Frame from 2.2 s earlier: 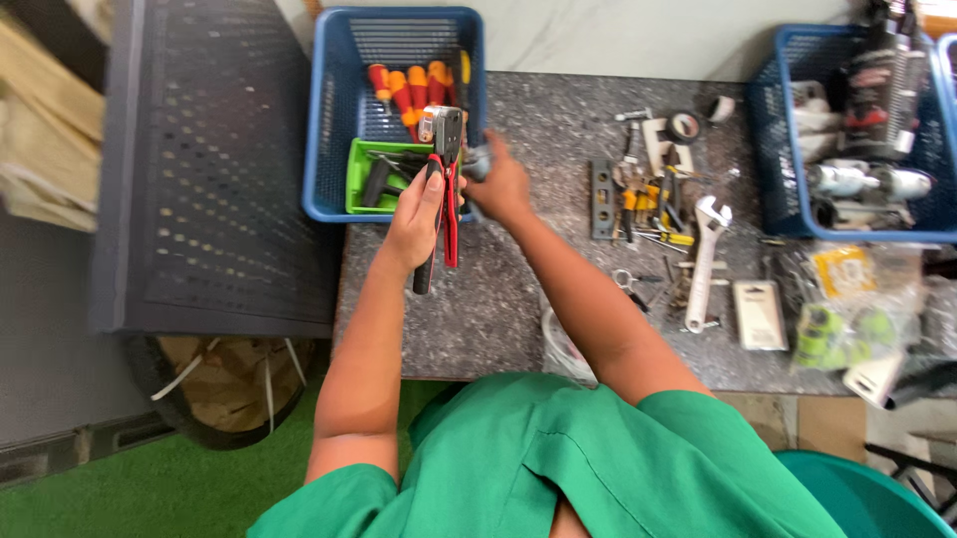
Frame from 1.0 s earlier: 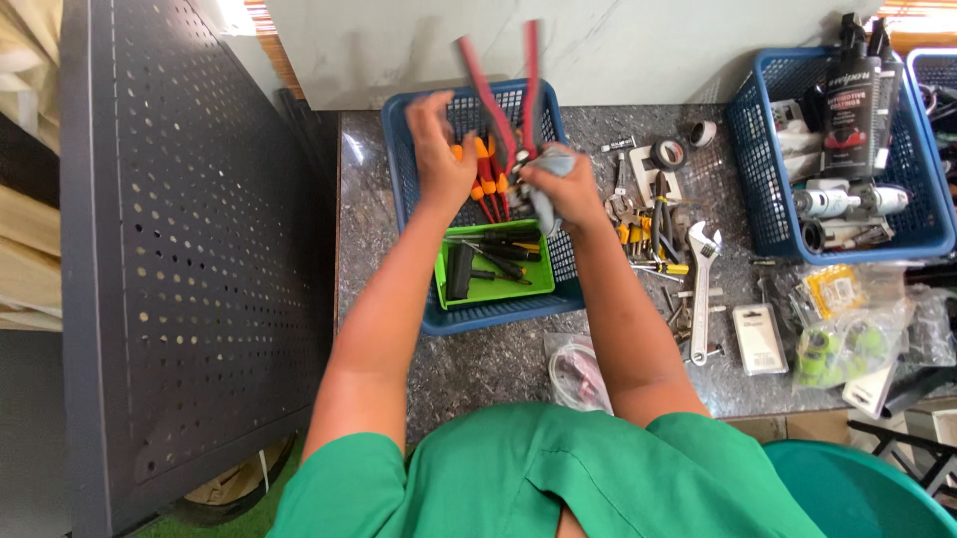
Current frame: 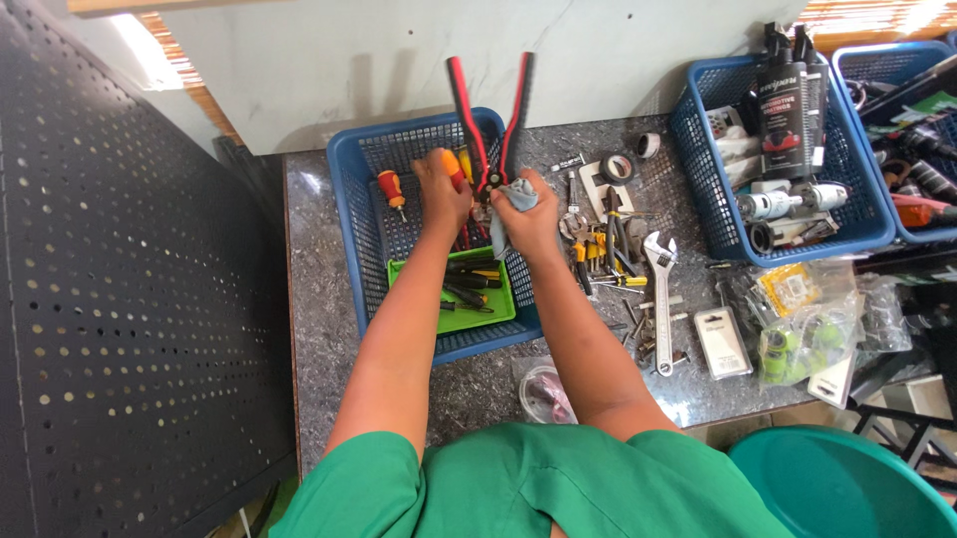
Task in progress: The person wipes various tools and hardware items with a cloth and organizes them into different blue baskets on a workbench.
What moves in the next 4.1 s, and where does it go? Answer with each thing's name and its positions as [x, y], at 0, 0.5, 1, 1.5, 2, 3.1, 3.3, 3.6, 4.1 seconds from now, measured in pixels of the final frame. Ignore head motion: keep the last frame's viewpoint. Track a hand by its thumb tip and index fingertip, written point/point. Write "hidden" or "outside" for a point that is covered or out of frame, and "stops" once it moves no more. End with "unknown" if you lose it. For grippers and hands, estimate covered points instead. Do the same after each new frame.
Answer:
red and black wire stripper: [490, 157] [516, 151] [501, 160] [503, 160] [537, 153] [449, 198] [455, 200] [457, 203] [446, 191]
grey cloth: [513, 203] [528, 198] [518, 206] [519, 205] [543, 200] [486, 227] [492, 232] [493, 238] [481, 222]
stubby red and orange screwdriver: [390, 190] [390, 190] [406, 183] [421, 176] [470, 173] [497, 181] stops
long red and orange screwdriver: [435, 190] [435, 190] [435, 190] [435, 190] [435, 190] [435, 190] [435, 190] [440, 195] [306, 190]
left hand: [462, 178]/[443, 148] [467, 187]/[446, 163] [423, 200]/[396, 168] [441, 182]/[421, 177] [481, 191]/[460, 171] [442, 208]/[418, 178] [457, 204]/[425, 177] [460, 206]/[430, 185] [371, 171]/[348, 165]
right hand: [494, 192]/[504, 186] [512, 184]/[519, 177] [502, 193]/[508, 191] [503, 192]/[508, 190] [530, 180]/[536, 178] [467, 215]/[469, 212] [473, 224]/[474, 217] [474, 227]/[476, 222] [461, 217]/[463, 207]

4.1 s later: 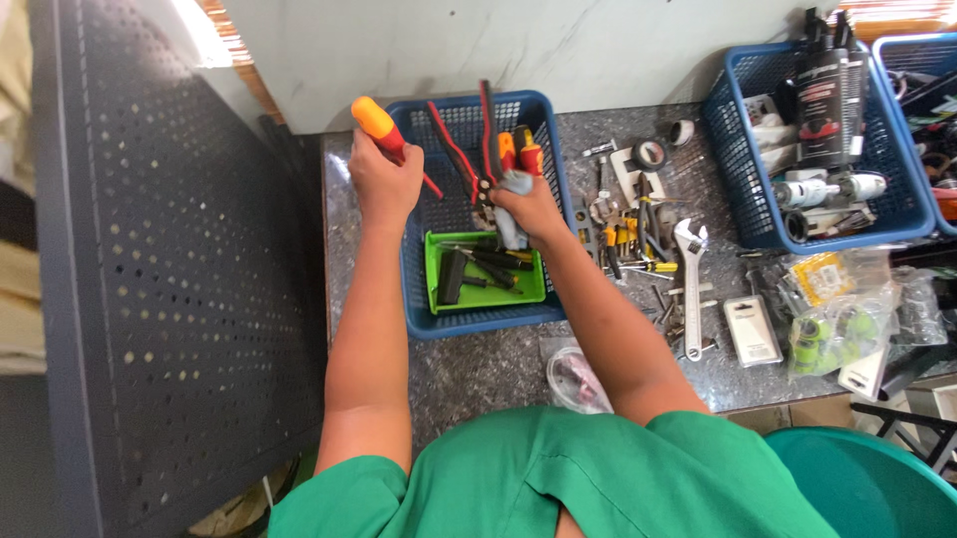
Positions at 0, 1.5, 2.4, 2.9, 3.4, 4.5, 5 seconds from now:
red and black wire stripper: [478, 167] [448, 195] [440, 160] [483, 153] [440, 179] [446, 182] [415, 158]
grey cloth: [511, 200] [471, 213] [461, 198] [521, 234] [529, 237] [471, 215] [454, 215]
long red and orange screwdriver: [384, 133] [410, 160] [399, 166] [477, 200] [479, 244] [412, 179] [426, 171]
left hand: [409, 144]/[387, 137] [434, 171]/[419, 157] [449, 177]/[404, 155] [502, 216]/[472, 136] [463, 234]/[482, 196] [418, 186]/[408, 179] [431, 185]/[420, 158]
right hand: [492, 194]/[494, 184] [450, 209]/[459, 198] [441, 199]/[445, 189] [507, 227]/[498, 220] [506, 227]/[499, 212] [464, 223]/[472, 212] [447, 220]/[456, 215]

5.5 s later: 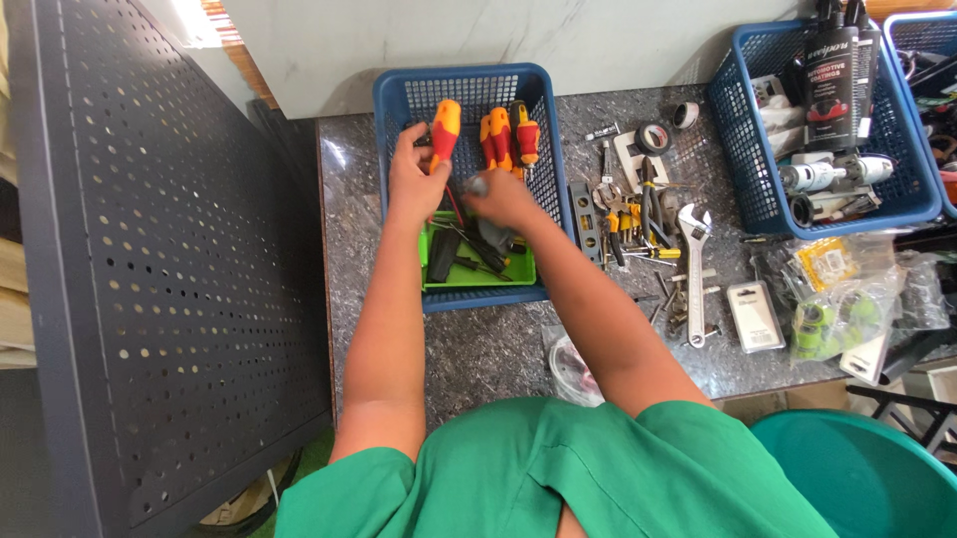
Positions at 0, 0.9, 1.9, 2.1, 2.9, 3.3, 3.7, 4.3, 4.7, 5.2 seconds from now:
grey cloth: [478, 191] [497, 197] [646, 221] [680, 268] [646, 228] [678, 255] [711, 294] [744, 250] [720, 260] [645, 281]
long red and orange screwdriver: [444, 138] [477, 130] [484, 148] stops
black-handled pliers with thin yellow trim: [649, 200] [649, 200] [649, 200] [649, 200] [648, 193] [665, 206] [635, 219] [692, 283] [674, 307] [630, 224]
left hand: [448, 162]/[425, 125] [485, 156]/[465, 126] [622, 222]/[623, 207] [662, 289]/[664, 277] [629, 243]/[626, 231] [662, 216]/[646, 204] [662, 227]/[656, 220] [691, 306]/[691, 293] [676, 304]/[682, 286] [626, 240]/[647, 232]
right hand: [467, 200]/[473, 189] [491, 201]/[497, 189] [632, 214]/[648, 202] [667, 268]/[688, 252] [634, 230]/[654, 221] [671, 243]/[667, 242] [709, 275]/[712, 262] [767, 220]/[758, 223] [712, 243]/[716, 240] [642, 292]/[645, 245]

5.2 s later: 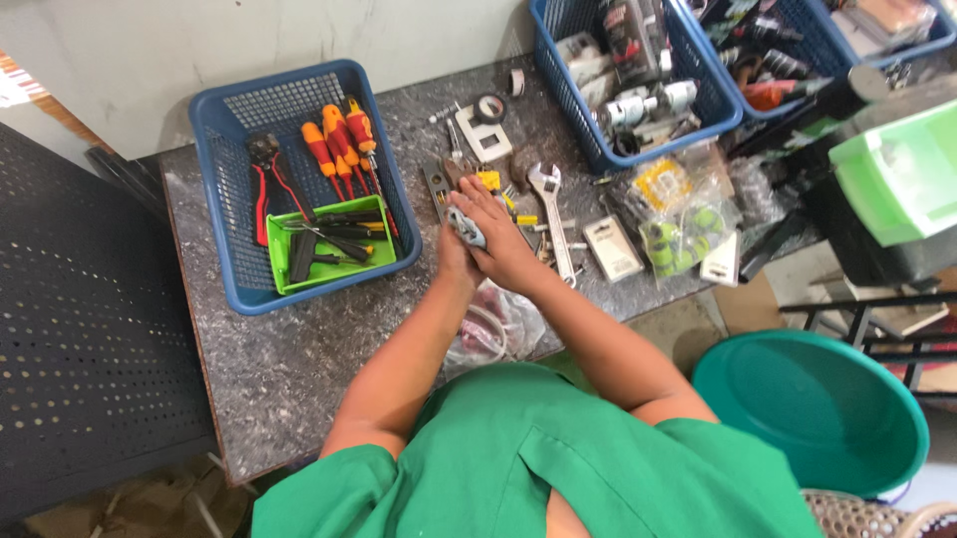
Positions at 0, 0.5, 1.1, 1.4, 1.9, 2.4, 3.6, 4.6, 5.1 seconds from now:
grey cloth: [465, 227] [496, 187] [515, 212] [483, 239] [413, 196] [365, 141] [407, 157] [478, 239] [525, 193]
black-handled pliers with thin yellow trim: [453, 182] [466, 187] [480, 193] [442, 184] [442, 254] [297, 174] [255, 163] stops
yellow and black long-nose pliers: hidden hidden hidden hidden hidden hidden hidden [472, 186] [507, 244]
left hand: [451, 197]/[473, 186] [473, 178]/[498, 171] [470, 180]/[484, 176] [445, 187]/[454, 172] [399, 205]/[430, 185] [316, 182]/[299, 158] [384, 181]/[374, 140] [472, 184]/[493, 195] [516, 256]/[519, 252]
right hand: [469, 238]/[452, 193] [484, 198]/[497, 141] [499, 231]/[506, 198] [481, 256]/[468, 213] [405, 203]/[398, 178] [356, 142]/[355, 135] [393, 169]/[392, 155] [474, 246]/[475, 209] [500, 204]/[511, 190]

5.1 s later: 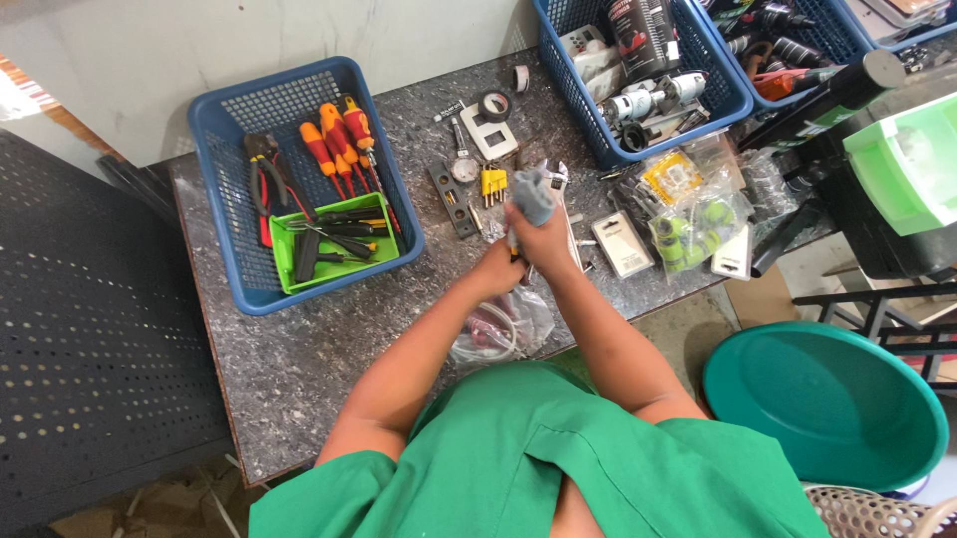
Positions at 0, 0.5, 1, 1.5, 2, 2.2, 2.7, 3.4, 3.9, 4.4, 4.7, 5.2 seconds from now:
grey cloth: [532, 196] [580, 176] [595, 175] [500, 256] [481, 214] [474, 250] [503, 181] [511, 191] [515, 227] [535, 218] [524, 210] [458, 208]
yellow and black long-nose pliers: [514, 247] [517, 231] [520, 227] [467, 190] [469, 164] [445, 188] [469, 207] [503, 234] [463, 189] [494, 185] [489, 180] [397, 190]
left hand: [524, 259]/[527, 254] [533, 247]/[533, 233] [520, 218]/[541, 212] [436, 190]/[488, 180] [463, 185]/[503, 181] [417, 182]/[464, 176] [481, 193]/[517, 203] [522, 256]/[509, 213] [465, 186]/[476, 188] [481, 179]/[486, 186] [476, 175]/[482, 177] [407, 188]/[428, 178]
right hand: [507, 207]/[518, 193] [560, 188]/[562, 166] [573, 175]/[577, 158] [493, 275]/[485, 234] [479, 228]/[472, 186] [471, 273]/[454, 240] [489, 202]/[501, 172] [491, 193]/[500, 181] [493, 238]/[490, 216] [510, 217]/[506, 211] [499, 205]/[497, 202] [469, 201]/[452, 176]

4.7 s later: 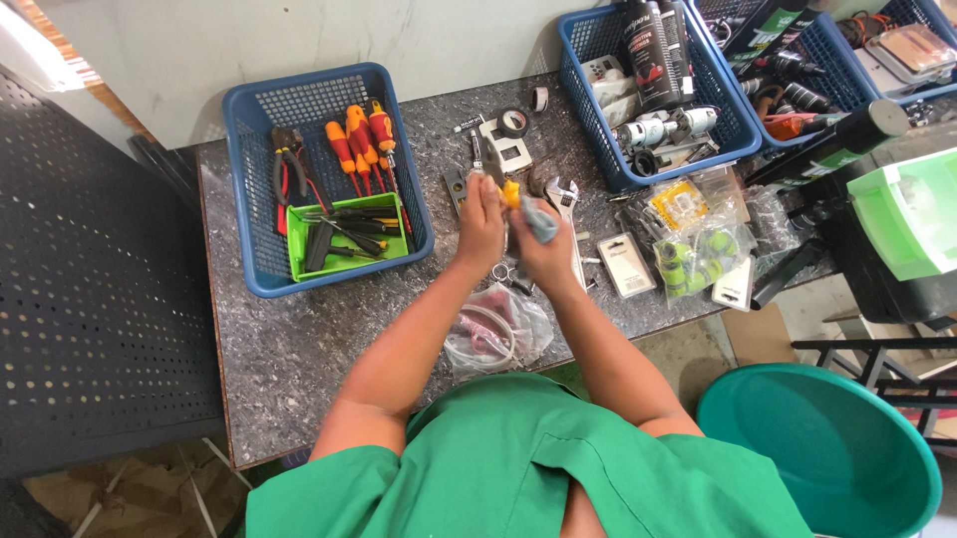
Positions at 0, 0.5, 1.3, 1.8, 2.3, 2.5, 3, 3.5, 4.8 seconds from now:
grey cloth: [535, 220] [472, 211] [332, 189] [315, 167] [330, 177] [432, 194] [575, 241] [597, 238] [543, 226]
yellow and black long-nose pliers: [504, 188] [414, 190] [293, 168] [272, 158] stops
small yellow-handled screwdrivers: [549, 237] [549, 237] [549, 237] [549, 237] [549, 237] [549, 237] [549, 237] [564, 234] [526, 225]
left hand: [492, 181]/[497, 185] [424, 188]/[446, 181] [293, 164]/[299, 178] [305, 202]/[291, 176] [328, 201]/[320, 177] [420, 231]/[414, 198] [526, 282]/[525, 253] [547, 246]/[555, 230] [536, 254]/[542, 251]
right hand: [512, 213]/[510, 210] [484, 205]/[470, 180] [314, 192]/[312, 190] [304, 173]/[320, 169] [318, 180]/[323, 163] [419, 198]/[422, 176] [566, 249]/[583, 235] [585, 250]/[599, 233] [533, 223]/[538, 225]

